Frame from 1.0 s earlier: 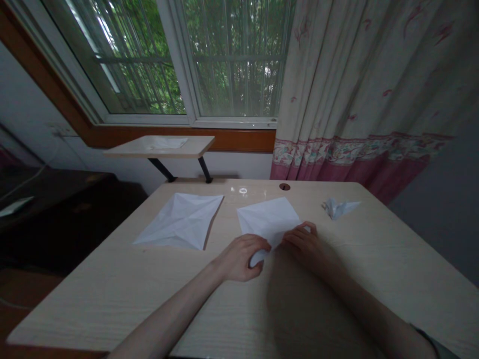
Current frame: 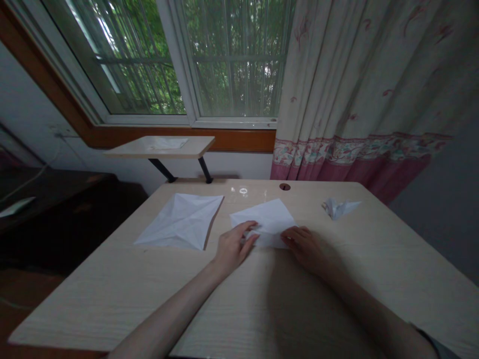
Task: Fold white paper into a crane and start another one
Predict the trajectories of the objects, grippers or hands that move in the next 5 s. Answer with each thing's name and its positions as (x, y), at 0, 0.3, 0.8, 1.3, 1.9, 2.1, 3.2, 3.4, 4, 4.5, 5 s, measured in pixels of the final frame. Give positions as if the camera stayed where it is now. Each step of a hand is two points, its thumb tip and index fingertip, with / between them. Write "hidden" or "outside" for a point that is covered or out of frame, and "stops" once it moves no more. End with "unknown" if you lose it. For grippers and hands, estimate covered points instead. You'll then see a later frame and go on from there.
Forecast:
white square paper sheet: (266, 222) (267, 223) (266, 221) (266, 220) (269, 222) (271, 223) (277, 229) stops
left hand: (257, 236)/(256, 224) (257, 244)/(266, 238) (261, 247)/(272, 242) (265, 254)/(276, 244) (262, 248)/(271, 240) (263, 247)/(267, 242) (261, 252)/(269, 249) (259, 250)/(267, 248) (257, 245)/(261, 245) (257, 238)/(256, 239) (256, 236)/(254, 235)
right hand: (286, 238)/(281, 240) (286, 237)/(278, 235) (284, 239)/(277, 234) (283, 241)/(275, 231) (287, 240)/(277, 236) (284, 240)/(277, 237) (285, 250)/(272, 246) (284, 251)/(271, 245) (282, 248)/(271, 241) stops

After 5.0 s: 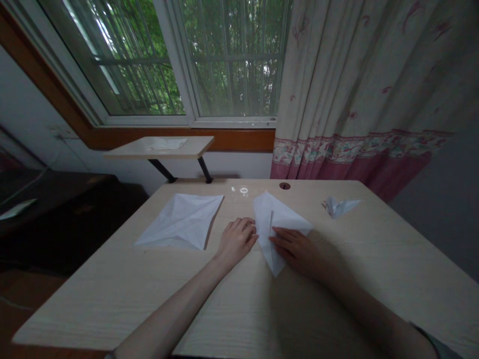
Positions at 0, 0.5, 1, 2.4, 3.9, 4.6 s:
left hand: (256, 235)/(255, 234) (257, 240)/(254, 235) (260, 248)/(254, 234) (271, 280)/(263, 220) (256, 240)/(261, 230) (269, 270)/(278, 265)
right hand: (280, 248)/(269, 241) (281, 248)/(269, 241) (280, 248)/(270, 241) (279, 249)/(270, 240) (283, 245)/(270, 235) (290, 236)/(280, 228)

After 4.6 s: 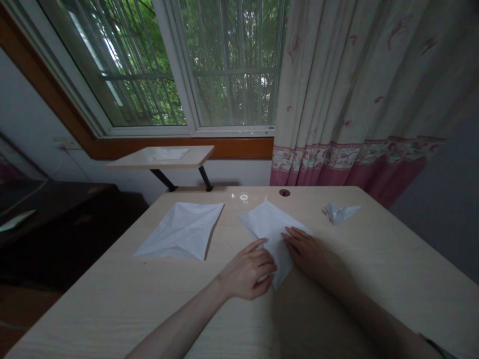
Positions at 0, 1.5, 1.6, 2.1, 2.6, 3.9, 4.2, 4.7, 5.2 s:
white square paper sheet: (273, 233) (270, 228) (270, 228) stops
left hand: (271, 280)/(280, 276) (269, 260)/(263, 242) (269, 259)/(264, 244) (267, 253)/(263, 251) (265, 251)/(264, 251) (265, 254)/(268, 252) (264, 254)/(266, 252) (263, 253)/(267, 251) (263, 252)/(268, 247)
right hand: (291, 244)/(282, 236) (286, 253)/(280, 243) (285, 255)/(280, 244) (287, 247)/(282, 243) (295, 239)/(288, 240) (292, 235)/(297, 219) (296, 232)/(301, 218) (294, 234)/(304, 226) (288, 236)/(285, 224)

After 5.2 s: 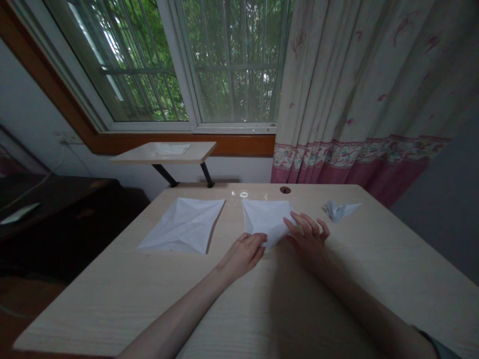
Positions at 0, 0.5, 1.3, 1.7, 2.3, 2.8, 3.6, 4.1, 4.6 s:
left hand: (263, 247)/(268, 242) (261, 245)/(267, 236) (263, 254)/(271, 249) (265, 261)/(275, 257) (269, 258)/(277, 246) (271, 263)/(276, 247) (271, 263)/(273, 246) (270, 259)/(273, 245) (269, 257)/(273, 245)
right hand: (288, 233)/(285, 220) (289, 234)/(282, 222) (286, 238)/(279, 229) (287, 239)/(278, 229) (288, 242)/(278, 229) (292, 237)/(282, 234) (290, 237)/(292, 241) (288, 237)/(289, 241) (288, 240)/(290, 246)

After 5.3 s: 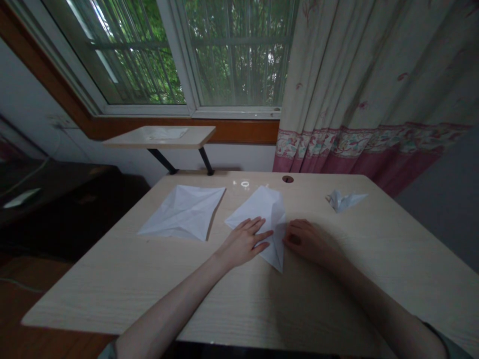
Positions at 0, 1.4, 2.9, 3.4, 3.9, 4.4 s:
left hand: (268, 245)/(273, 234) (268, 244)/(273, 234) (266, 240)/(269, 237) (267, 244)/(270, 242) (264, 241)/(267, 240) (271, 269)/(270, 241)
right hand: (288, 237)/(287, 242) (283, 265)/(286, 253) (291, 232)/(279, 222) (294, 243)/(278, 234) (281, 247)/(280, 242) (283, 239)/(282, 240)

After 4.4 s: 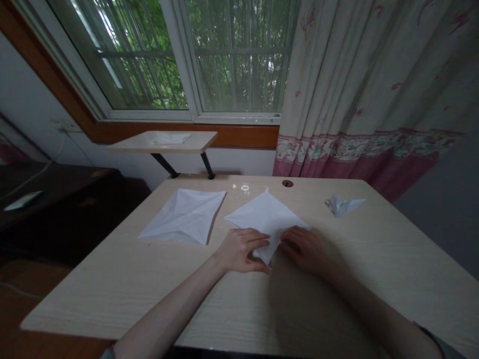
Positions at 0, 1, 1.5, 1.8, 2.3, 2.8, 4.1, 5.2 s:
white square paper sheet: (269, 223) (267, 219) (266, 218) (266, 218) (266, 218) (268, 217) (278, 221) (283, 224)
left hand: (271, 273)/(270, 246) (262, 238)/(269, 230) (269, 241)/(273, 222) (266, 237)/(274, 220) (266, 239)/(275, 225) (266, 241)/(276, 228) (264, 240)/(270, 232) (265, 242)/(268, 239)
right hand: (284, 243)/(282, 245) (286, 241)/(278, 236) (287, 238)/(278, 232) (288, 235)/(279, 226) (288, 236)/(277, 227) (288, 237)/(280, 231) (287, 242)/(276, 236) (285, 242)/(273, 237)

